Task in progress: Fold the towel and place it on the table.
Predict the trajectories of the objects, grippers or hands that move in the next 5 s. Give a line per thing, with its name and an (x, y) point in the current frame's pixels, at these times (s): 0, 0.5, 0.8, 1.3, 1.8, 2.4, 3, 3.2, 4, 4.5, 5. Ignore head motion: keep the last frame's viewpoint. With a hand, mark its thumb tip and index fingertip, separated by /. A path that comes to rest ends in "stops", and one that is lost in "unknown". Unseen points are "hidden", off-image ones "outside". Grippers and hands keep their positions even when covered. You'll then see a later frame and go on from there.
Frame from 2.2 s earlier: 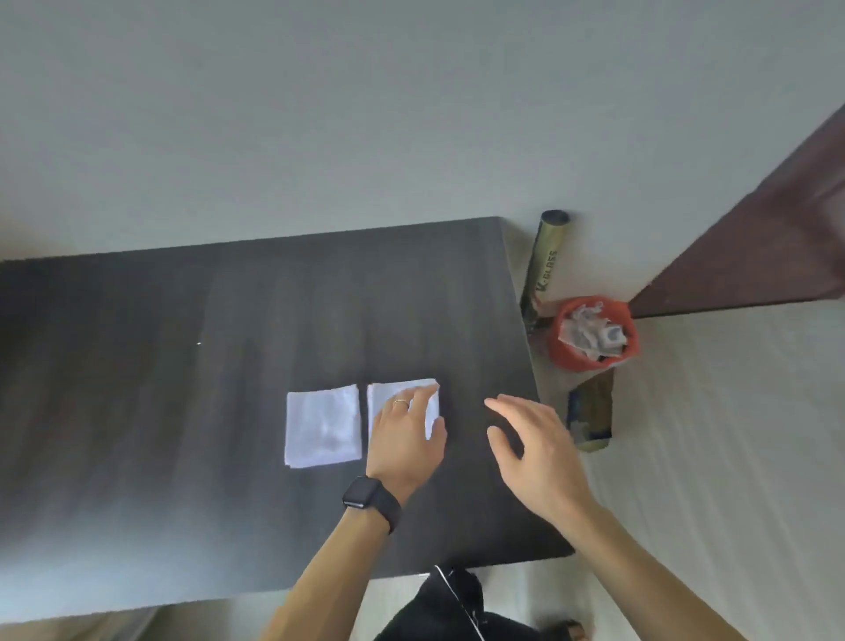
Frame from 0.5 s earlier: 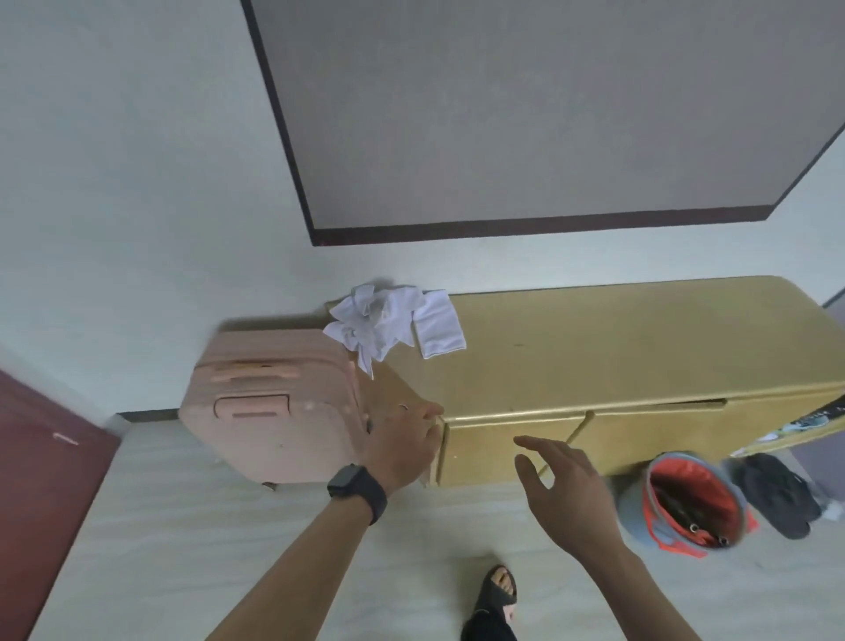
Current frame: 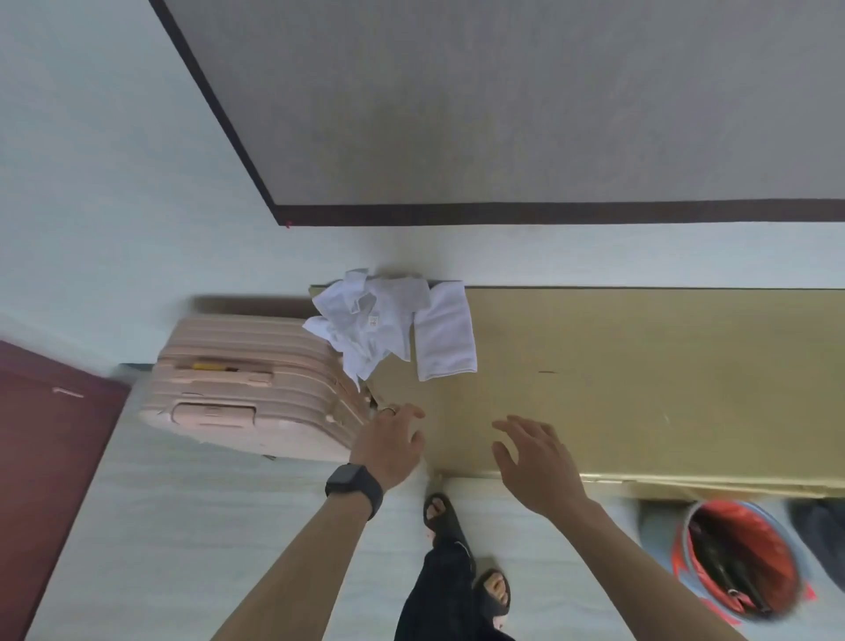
white square towel: (445, 332) (443, 326) (460, 334) (533, 364) (601, 368) (628, 337) (602, 329) (580, 294) (549, 403) (544, 413) (540, 411)
left hand: (420, 428)/(423, 411) (419, 368)/(428, 361) (460, 377)/(461, 381) (551, 377)/(538, 370) (584, 380)/(575, 380) (630, 321)/(614, 334) (537, 306)/(524, 319) (543, 249)/(529, 258) (501, 434)/(498, 436) (482, 386)/(482, 385) (477, 379)/(476, 381)
right hand: (498, 441)/(494, 419) (491, 424)/(497, 387) (487, 401)/(498, 373) (555, 386)/(555, 380) (619, 360)/(631, 363) (671, 303)/(682, 308) (678, 281)/(671, 273) (680, 248)/(665, 249) (629, 448)/(623, 450) (606, 392)/(598, 390) (591, 381)/(586, 383)

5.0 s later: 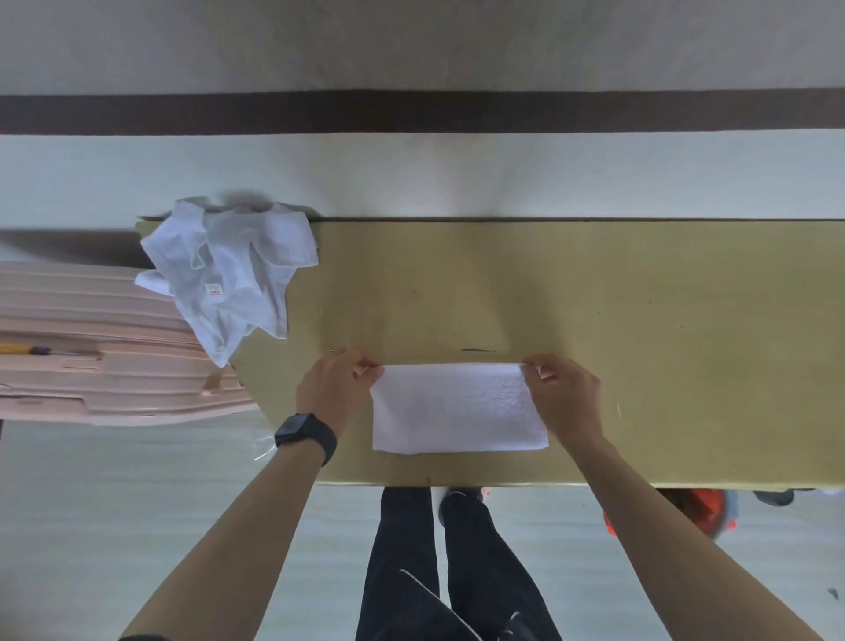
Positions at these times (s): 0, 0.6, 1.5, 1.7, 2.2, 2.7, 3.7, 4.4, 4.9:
white square towel: (458, 407) (462, 407) (473, 364) (475, 367) (467, 388) (467, 408) (467, 373) (482, 363) (484, 365)
left hand: (376, 365)/(377, 366) (397, 384)/(385, 368) (444, 332)/(486, 304) (446, 368)/(480, 337) (433, 485)/(444, 457) (431, 490)/(440, 485) (424, 332)/(425, 327) (478, 373)/(487, 344) (471, 365)/(475, 327)
right hand: (530, 367)/(524, 369) (527, 377)/(531, 358) (491, 433)/(507, 404) (488, 439)/(498, 414) (502, 473)/(493, 457) (504, 492)/(497, 484) (499, 327)/(491, 326) (495, 395)/(501, 389) (520, 380)/(522, 371)

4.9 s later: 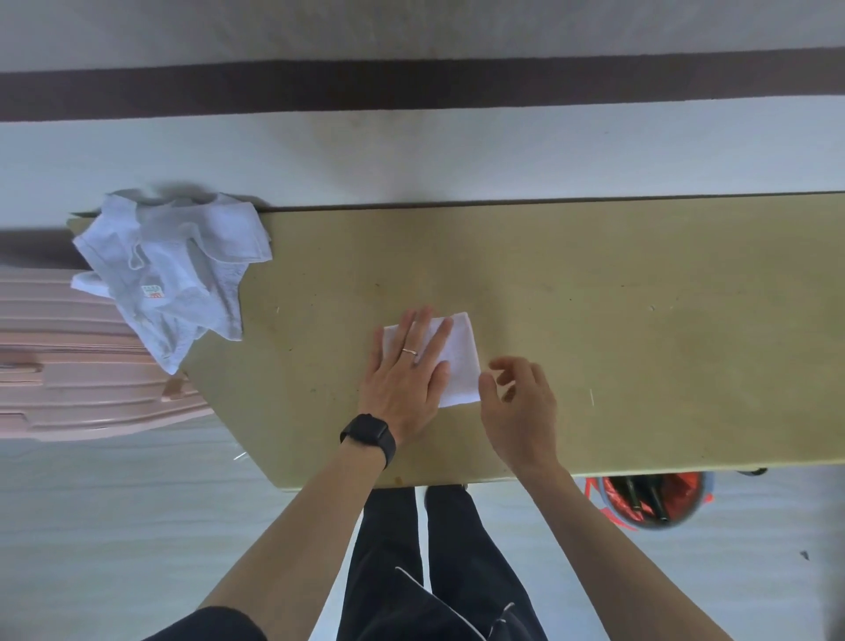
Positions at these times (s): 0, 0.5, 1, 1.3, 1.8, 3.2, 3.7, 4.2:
white square towel: (452, 359) (431, 362) (432, 404) (437, 412) (336, 536) hidden hidden outside
left hand: (438, 360)/(441, 320) (422, 371)/(412, 326) (407, 376)/(376, 374) (407, 384)/(401, 394) (304, 475)/(311, 456) unknown
right hand: (489, 374)/(490, 365) (448, 367)/(458, 320) (460, 387)/(479, 382) (462, 386)/(469, 381) (393, 407)/(391, 405) unknown

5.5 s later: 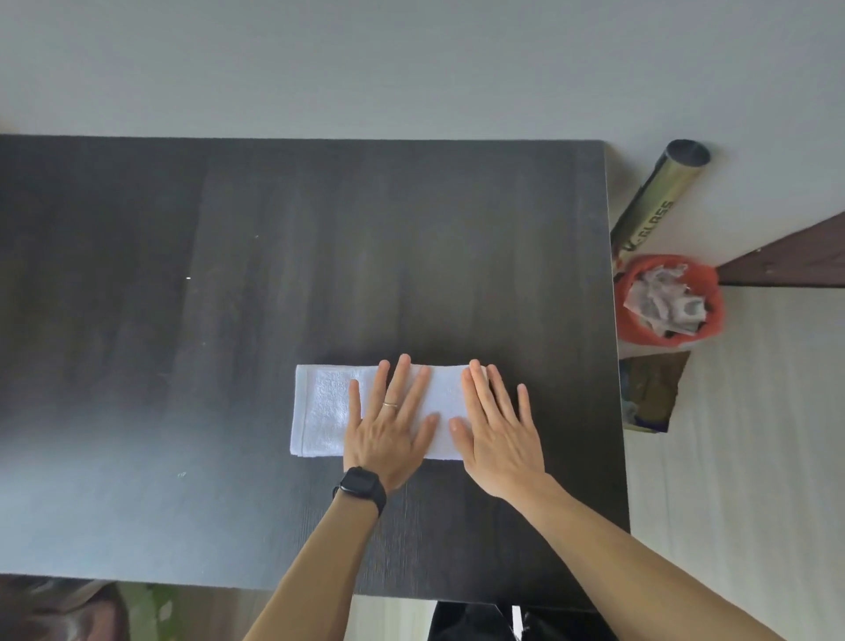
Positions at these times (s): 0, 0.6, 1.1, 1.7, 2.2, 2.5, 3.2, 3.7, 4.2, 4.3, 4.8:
white square towel: (444, 410) (474, 445) hidden hidden hidden hidden hidden hidden hidden hidden hidden
left hand: (430, 416)/(416, 369) (657, 435)/(664, 376) outside outside outside outside outside outside unknown
right hand: (460, 418)/(474, 372) (757, 484)/(756, 442) unknown

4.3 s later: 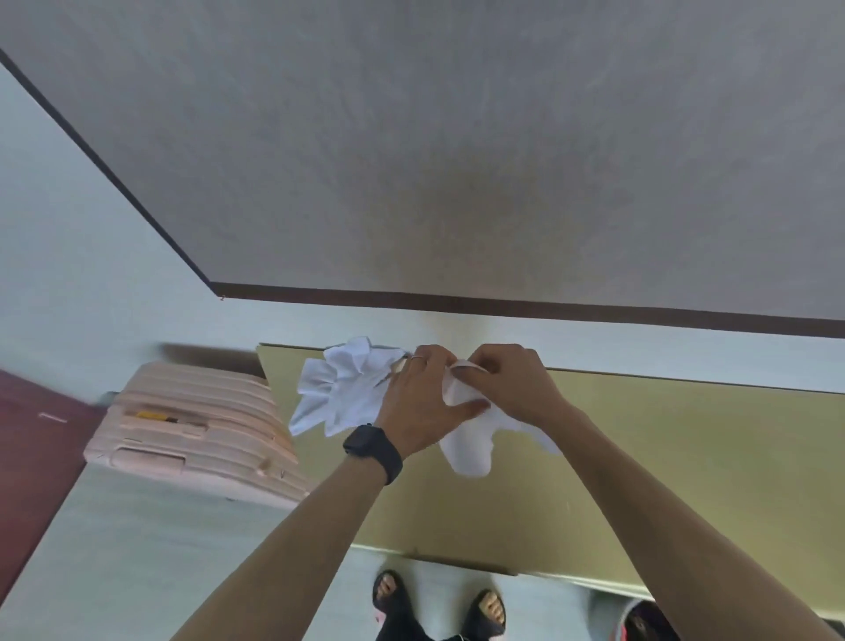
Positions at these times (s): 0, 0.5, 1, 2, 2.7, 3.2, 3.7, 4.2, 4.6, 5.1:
white square towel: (478, 420) (492, 425) (480, 440) (478, 445) (478, 455) (477, 459) (481, 459) (483, 466) (493, 458) (478, 490)
left hand: (483, 399)/(454, 365) (434, 383)/(435, 383) (423, 396)/(419, 402) (430, 401)/(429, 406) (417, 471)/(413, 473) (417, 477)/(413, 479) (466, 459)/(454, 438) (470, 465)/(454, 431) (478, 453)/(496, 436) (444, 575)/(468, 548)
right hand: (459, 363)/(464, 375) (552, 423)/(545, 424) (566, 419)/(558, 420) (544, 408)/(542, 413) (540, 482)/(544, 483) (539, 484)/(542, 484) (501, 454)/(507, 430) (503, 478)/(520, 459) (496, 531)/(506, 508) (504, 560)/(501, 548)

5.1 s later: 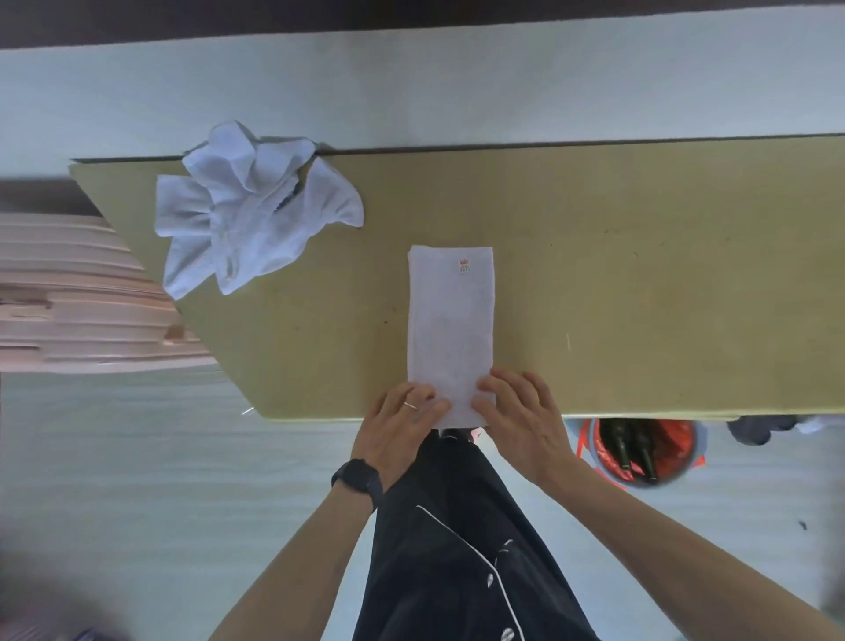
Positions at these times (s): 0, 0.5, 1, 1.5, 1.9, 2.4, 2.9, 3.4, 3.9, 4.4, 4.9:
white square towel: (450, 334) (449, 326) (452, 300) (453, 299) (453, 300) (453, 297) (453, 297) (463, 301) (447, 293) (444, 294) (450, 310)
left hand: (415, 434)/(441, 405) (424, 360)/(419, 361) (419, 260)/(420, 248) (421, 251)/(421, 246) (416, 252)/(421, 255) (420, 240)/(422, 246) (425, 252)/(421, 237) (445, 312)/(450, 274) (439, 299)/(434, 257) (429, 306)/(420, 266) (418, 312)/(403, 304)
right hand: (487, 411)/(483, 400) (488, 360)/(483, 361) (490, 263)/(489, 262) (492, 263)/(495, 263) (491, 264)/(489, 259) (491, 264)/(486, 260) (489, 268)/(507, 262) (487, 326)/(498, 323) (464, 295)/(471, 262) (467, 301)/(473, 258) (474, 316)/(496, 318)

